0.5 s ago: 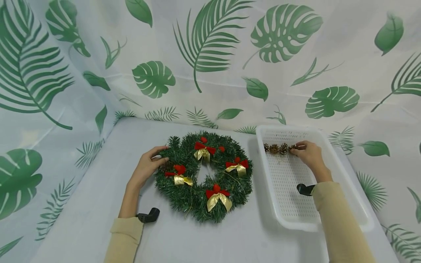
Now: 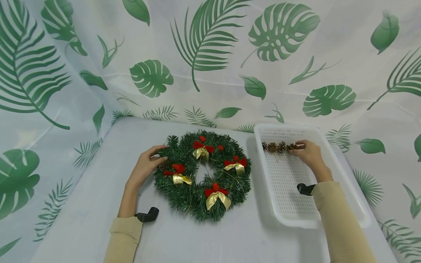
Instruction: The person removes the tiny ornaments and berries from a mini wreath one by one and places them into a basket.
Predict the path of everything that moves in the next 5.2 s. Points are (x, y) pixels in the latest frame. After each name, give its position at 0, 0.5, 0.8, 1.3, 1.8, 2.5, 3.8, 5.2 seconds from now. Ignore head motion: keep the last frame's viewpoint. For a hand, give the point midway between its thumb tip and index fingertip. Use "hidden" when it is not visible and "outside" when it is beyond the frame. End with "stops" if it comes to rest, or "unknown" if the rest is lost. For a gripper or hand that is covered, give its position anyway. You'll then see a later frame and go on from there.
right hand: (300, 147) (303, 147) (304, 146) (300, 144) (290, 143) (279, 147) (257, 156) (217, 167)

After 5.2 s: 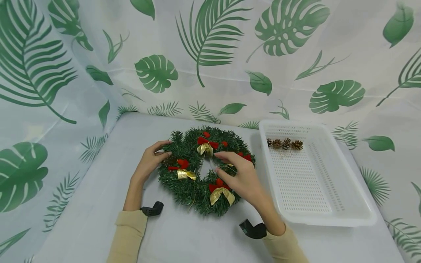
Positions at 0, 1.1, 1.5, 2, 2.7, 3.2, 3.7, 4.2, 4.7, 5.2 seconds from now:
right hand: (222, 163) (199, 164) (193, 164) (182, 163) (174, 160) (173, 161) (172, 160) (172, 160) stops

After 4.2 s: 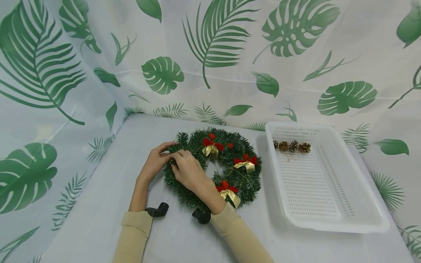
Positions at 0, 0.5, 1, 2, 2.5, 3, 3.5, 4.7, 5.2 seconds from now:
small brown pine cone: (173, 161) (173, 161) (174, 159) (176, 159) (178, 157) (185, 155) (197, 154) (215, 155) (223, 156)
right hand: (178, 161) (178, 160) (177, 158) (180, 158) (183, 156) (190, 154) (201, 153) (221, 152) (232, 153)

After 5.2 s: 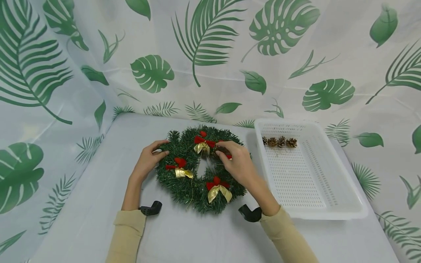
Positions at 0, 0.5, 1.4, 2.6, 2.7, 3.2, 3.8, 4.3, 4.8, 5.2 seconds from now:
small brown pine cone: (214, 153) (223, 152) (243, 151) (265, 148) (267, 147) (272, 144) (272, 145) (270, 148) stops
right hand: (223, 149) (231, 148) (252, 146) (274, 142) (277, 141) (283, 139) (281, 140) (279, 144) (275, 144) (273, 145)

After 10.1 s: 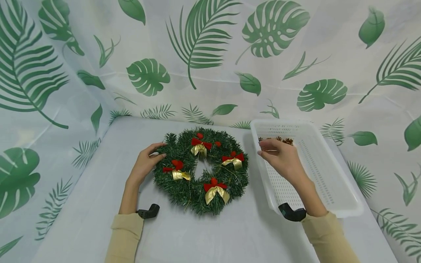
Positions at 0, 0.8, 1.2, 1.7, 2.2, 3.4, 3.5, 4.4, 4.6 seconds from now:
right hand: (266, 148) (256, 154) (246, 159) (235, 166) (227, 172) (219, 179) (218, 180) (219, 177) (219, 175)

